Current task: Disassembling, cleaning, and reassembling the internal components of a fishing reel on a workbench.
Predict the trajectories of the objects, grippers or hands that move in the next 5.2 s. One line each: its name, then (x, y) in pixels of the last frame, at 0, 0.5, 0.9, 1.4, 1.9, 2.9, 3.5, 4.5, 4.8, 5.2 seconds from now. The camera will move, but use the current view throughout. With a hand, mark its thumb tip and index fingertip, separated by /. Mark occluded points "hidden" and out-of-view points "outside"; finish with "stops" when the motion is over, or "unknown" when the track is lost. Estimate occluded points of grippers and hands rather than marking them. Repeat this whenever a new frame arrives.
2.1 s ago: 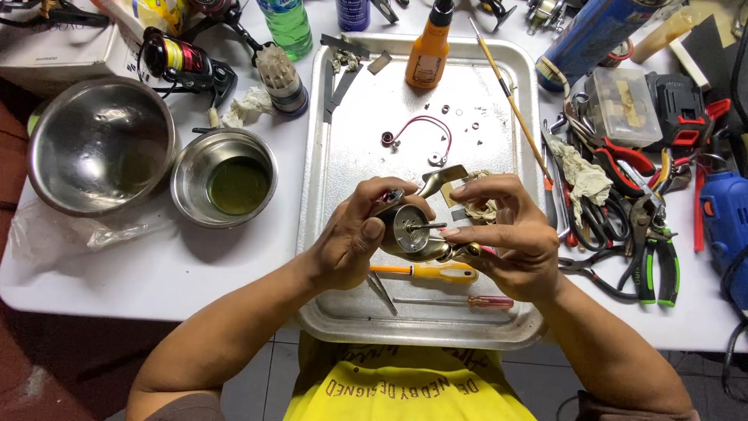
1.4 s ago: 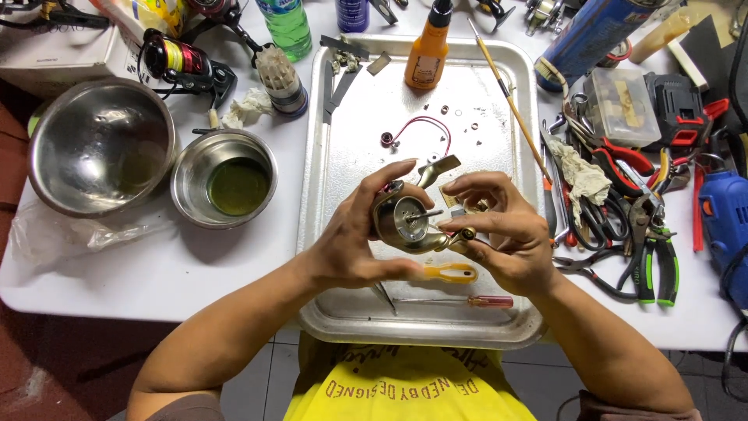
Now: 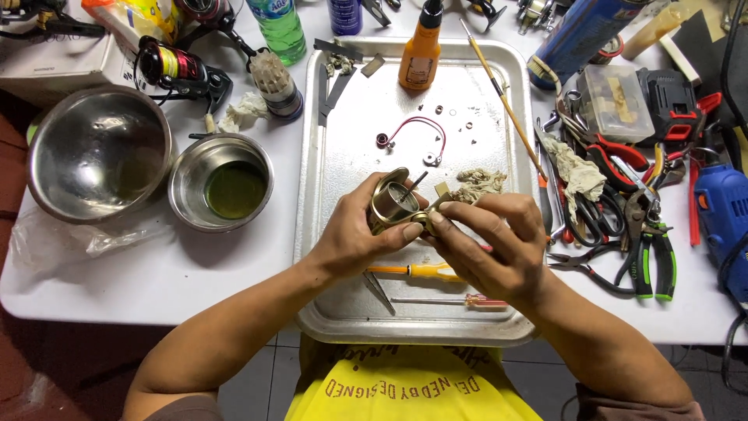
brass-colored fishing reel body: (396, 205) (393, 203) (388, 201) (369, 192) (369, 189) (371, 187) (360, 170) (358, 168) (358, 167) (362, 171)
left hand: (422, 233)/(415, 187) (418, 232)/(405, 182) (414, 227)/(401, 181) (402, 214)/(388, 169) (397, 205)/(385, 174) (396, 203)/(389, 175) (365, 173)/(371, 164) (360, 169)/(370, 153) (364, 170)/(371, 154) (372, 176)/(378, 161)
right hand: (438, 230)/(431, 222) (422, 230)/(426, 221) (436, 208)/(433, 209) (407, 211)/(403, 204) (401, 215)/(400, 188) (414, 183)/(403, 176) (464, 193)/(469, 164) (484, 144)/(483, 136) (479, 141)/(483, 137) (475, 142)/(476, 135)

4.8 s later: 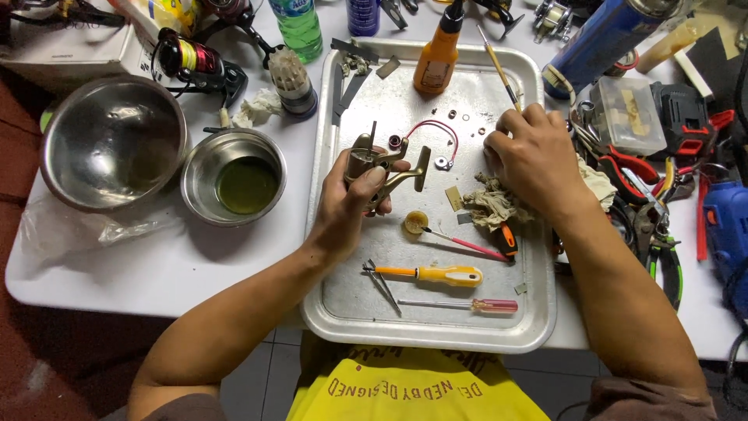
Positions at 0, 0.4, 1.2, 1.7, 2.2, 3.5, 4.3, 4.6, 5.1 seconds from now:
brass-colored fishing reel body: (373, 167) (377, 172) (378, 176) (379, 179) (383, 180) (400, 199) (405, 201) stops
tiny dark screw: hidden (483, 148) (411, 193) (390, 189) (395, 192) hidden hidden hidden hidden
left hand: (380, 171)/(385, 155) (388, 177)/(392, 162) (398, 188)/(390, 163) (404, 194)/(389, 158) (407, 200)/(390, 157) (425, 228)/(412, 171) stops
right hand: (491, 147)/(495, 143) (488, 147)/(489, 140) (435, 198)/(438, 189) (415, 181)/(413, 181) (417, 194)/(421, 183) (437, 224)/(439, 200) (442, 234)/(441, 212) (440, 235)/(441, 215) (438, 226)/(436, 215)

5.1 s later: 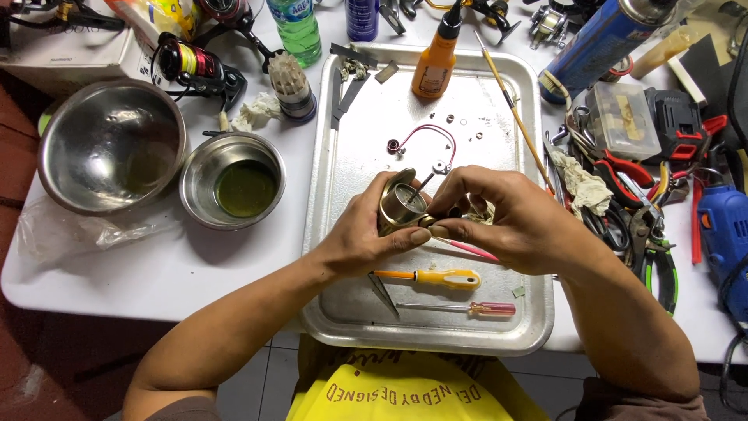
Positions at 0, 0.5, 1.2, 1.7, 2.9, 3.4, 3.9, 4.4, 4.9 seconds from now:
brass-colored fishing reel body: (404, 206) (399, 204) (398, 203) (399, 202) (376, 167) (372, 168) (367, 167) (367, 166) (361, 162)
yellow-handled screwdriver: (431, 277) (431, 277) (431, 277) (431, 277) (421, 278) (425, 278) (445, 266) (487, 215) (484, 214)
left hand: (425, 236)/(416, 177) (419, 227)/(415, 189) (421, 224)/(415, 190) (423, 228)/(414, 187) (396, 179)/(390, 164) (396, 180)/(387, 159) (391, 179)/(379, 154) (400, 191)/(367, 141) (396, 185)/(358, 134)
right hand: (436, 230)/(434, 219) (437, 230)/(429, 208) (440, 224)/(427, 205) (436, 224)/(428, 205) (439, 275)/(437, 268) (429, 289)/(437, 276) (448, 280)/(455, 266) (490, 226)/(501, 201) (484, 228)/(496, 203)

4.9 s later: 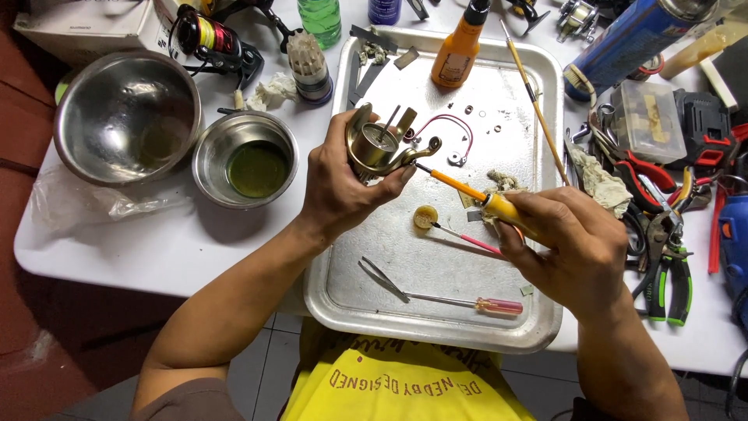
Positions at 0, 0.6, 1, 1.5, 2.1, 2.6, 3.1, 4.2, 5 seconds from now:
brass-colored fishing reel body: (376, 147) (377, 147) (372, 144) (370, 146) (375, 149) (378, 153) (379, 154) (426, 207) (383, 154)
yellow-handled screwdriver: (500, 207) (500, 206) (494, 203) (488, 205) (484, 210) (485, 214) (488, 211) (505, 231) (490, 213)
left hand: (410, 172)/(374, 118) (412, 171)/(370, 117) (410, 163)/(358, 109) (408, 167)/(352, 109) (410, 171)/(354, 109) (413, 175)/(358, 113) (414, 176)/(359, 115) (450, 250)/(441, 183) (403, 168)/(388, 127)
right hand: (498, 222)/(513, 197) (499, 220)/(513, 197) (491, 221)/(499, 194) (484, 221)/(488, 201) (484, 212)/(469, 218) (479, 222)/(474, 214) (473, 222)/(480, 201) (469, 238)/(474, 222) (484, 219)/(478, 193)

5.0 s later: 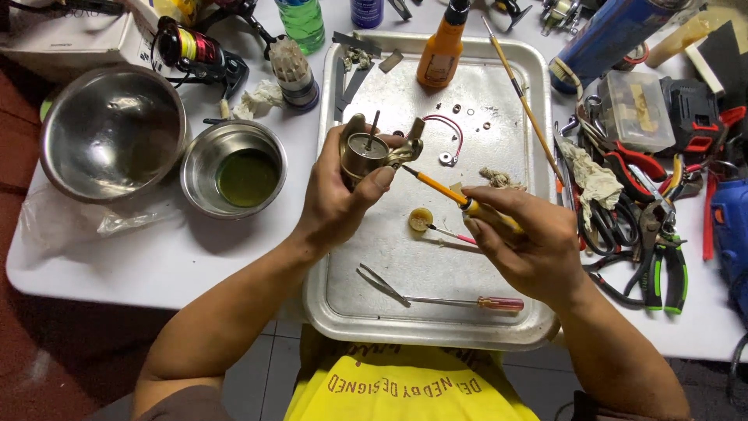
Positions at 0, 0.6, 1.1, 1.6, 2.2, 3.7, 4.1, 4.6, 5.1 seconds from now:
brass-colored fishing reel body: (369, 158) (354, 157) (353, 154) (363, 150) (347, 136) (338, 133) stops
yellow-handled screwdriver: (479, 212) (471, 214) (464, 212) (463, 201) (487, 179) (452, 218) stops
left hand: (389, 171)/(374, 131) (393, 178)/(336, 112) (389, 175)/(334, 113) (403, 169)/(345, 114) (384, 155)/(328, 102) (373, 151)/(331, 112) stops
right hand: (474, 218)/(466, 193) (468, 225)/(456, 201) (470, 211)/(453, 194) (460, 208)/(461, 190) (481, 181)/(486, 167) (419, 194)/(419, 191) (418, 183)/(409, 176) (412, 195)/(409, 186) (408, 192)/(410, 187)

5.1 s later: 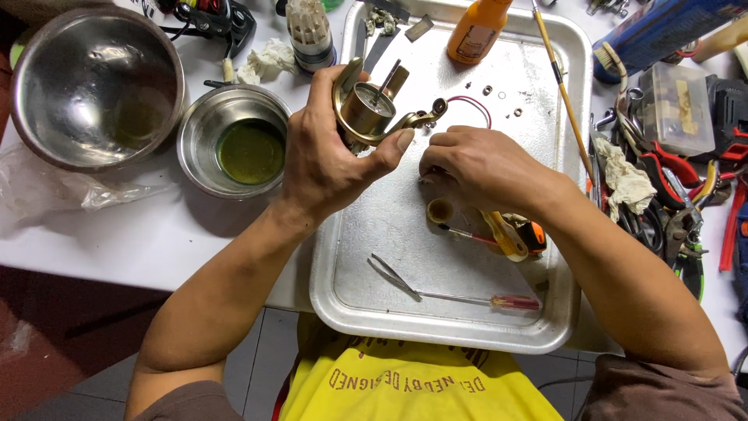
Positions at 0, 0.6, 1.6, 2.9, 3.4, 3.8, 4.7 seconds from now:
brass-colored fishing reel body: (367, 111) (368, 111) (367, 112) (374, 115) (383, 121) (384, 120) (391, 156)
left hand: (410, 135)/(364, 84) (411, 134)/(363, 83) (411, 135)/(363, 83) (410, 139)/(380, 96) (400, 121)/(398, 116) (401, 134)/(396, 94) (402, 128)/(425, 132)
right hand: (429, 179)/(430, 174) (441, 176)/(436, 170) (428, 190)/(424, 180) (429, 184)/(424, 175) (447, 130)/(454, 89) (426, 126)/(434, 108) (494, 116)/(498, 118)

